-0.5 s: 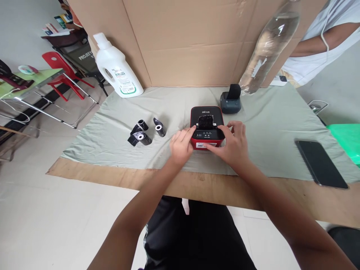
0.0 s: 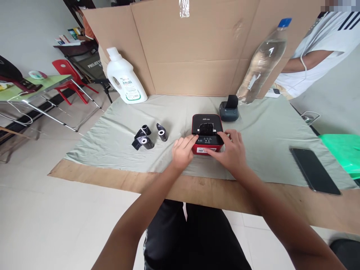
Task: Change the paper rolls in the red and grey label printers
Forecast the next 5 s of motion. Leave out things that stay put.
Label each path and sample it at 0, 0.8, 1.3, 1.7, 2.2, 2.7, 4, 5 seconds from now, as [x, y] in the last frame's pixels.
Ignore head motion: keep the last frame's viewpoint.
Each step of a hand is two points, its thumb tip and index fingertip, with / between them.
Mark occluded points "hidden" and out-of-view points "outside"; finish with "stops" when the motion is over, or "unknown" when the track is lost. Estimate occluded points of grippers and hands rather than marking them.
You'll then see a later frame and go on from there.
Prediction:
black paper roll with white core: hidden hidden hidden hidden [206, 124] [206, 124] [205, 129] [193, 120]
left hand: [187, 145]/[197, 136] [185, 144]/[195, 138] [185, 145]/[194, 138] [185, 146]/[194, 138] [185, 146]/[194, 138] [185, 146]/[195, 138] [188, 149]/[197, 132] [193, 126]/[189, 120]
right hand: [206, 146]/[216, 135] [207, 147]/[217, 134] [208, 147]/[216, 134] [207, 148]/[217, 132] [210, 141]/[219, 121] unknown

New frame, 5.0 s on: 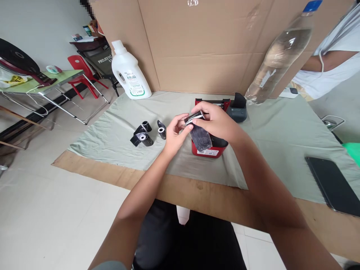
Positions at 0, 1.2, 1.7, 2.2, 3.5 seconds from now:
black paper roll with white core: [194, 119] [168, 112] [168, 123] hidden [170, 125]
black paper roll with white core: [162, 133] [162, 133] [162, 133] [159, 119] [187, 126]
left hand: [193, 125]/[190, 117] [194, 127]/[189, 133] [195, 131]/[194, 132] [193, 127]/[190, 133] [187, 126]/[197, 115]
right hand: [194, 121]/[191, 116] [168, 114]/[162, 108] [164, 124]/[161, 120] [168, 123]/[161, 118] [192, 134]/[189, 132]

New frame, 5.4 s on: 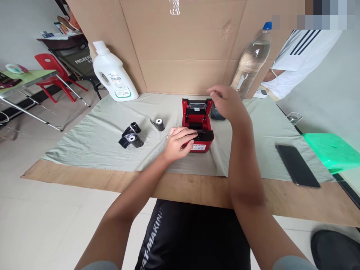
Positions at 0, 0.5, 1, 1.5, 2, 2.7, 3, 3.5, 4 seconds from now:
left hand: [193, 140]/[198, 137] [191, 139]/[198, 137] [200, 142]/[207, 135] [197, 145]/[206, 142] [184, 134]/[187, 122] [191, 134]/[196, 130] [187, 132]/[193, 129] [184, 130]/[188, 121] [184, 130]/[189, 125]
right hand: [212, 95]/[205, 98] [209, 111]/[203, 111] [210, 111]/[203, 110] [209, 117]/[205, 115] [210, 124]/[207, 126] [206, 129]/[209, 123] [204, 122]/[208, 119] [203, 127]/[208, 121] [204, 126]/[207, 122]

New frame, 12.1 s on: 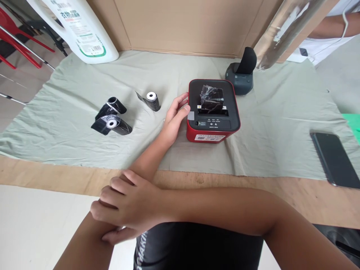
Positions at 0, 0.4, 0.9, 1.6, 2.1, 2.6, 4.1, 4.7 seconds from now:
black paper roll with white core: hidden hidden hidden hidden [215, 97] [215, 97] [196, 98] [191, 93]
left hand: [187, 105]/[190, 94] [187, 107]/[190, 94] [188, 106]/[189, 94] [192, 115]/[191, 94] [191, 112]/[198, 103] [197, 114]/[201, 115] [188, 105]/[186, 101] [191, 104]/[183, 89]
right hand: [100, 232]/[98, 207] [99, 234]/[99, 207] [104, 231]/[106, 206] [230, 121]/[229, 102] [236, 95]/[231, 82] [241, 51]/[245, 41] [204, 101]/[192, 99] [194, 94]/[186, 87]

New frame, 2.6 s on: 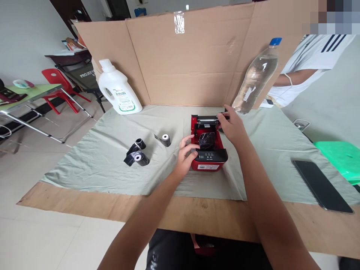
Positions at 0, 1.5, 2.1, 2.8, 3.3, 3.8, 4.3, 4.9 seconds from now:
black paper roll with white core: [166, 140] [166, 140] [166, 140] [166, 140] [166, 140] [160, 139] [155, 138] [156, 132]
black paper roll with white core: [207, 140] [195, 141] [192, 138] [189, 137] [187, 135] [155, 137] [152, 149] [152, 149]
left hand: [197, 150]/[200, 150] [191, 145]/[189, 141] [192, 145]/[187, 135] [190, 142]/[186, 136] [186, 141]/[183, 134] [193, 140]/[188, 132] [196, 141]/[191, 134] [194, 141]/[191, 135]
right hand: [219, 114]/[221, 108] [200, 144]/[193, 143] [194, 140]/[189, 136] [193, 138]/[187, 132] [188, 139]/[186, 130] [155, 141]/[150, 133] [151, 140]/[151, 134] [157, 130]/[157, 133]

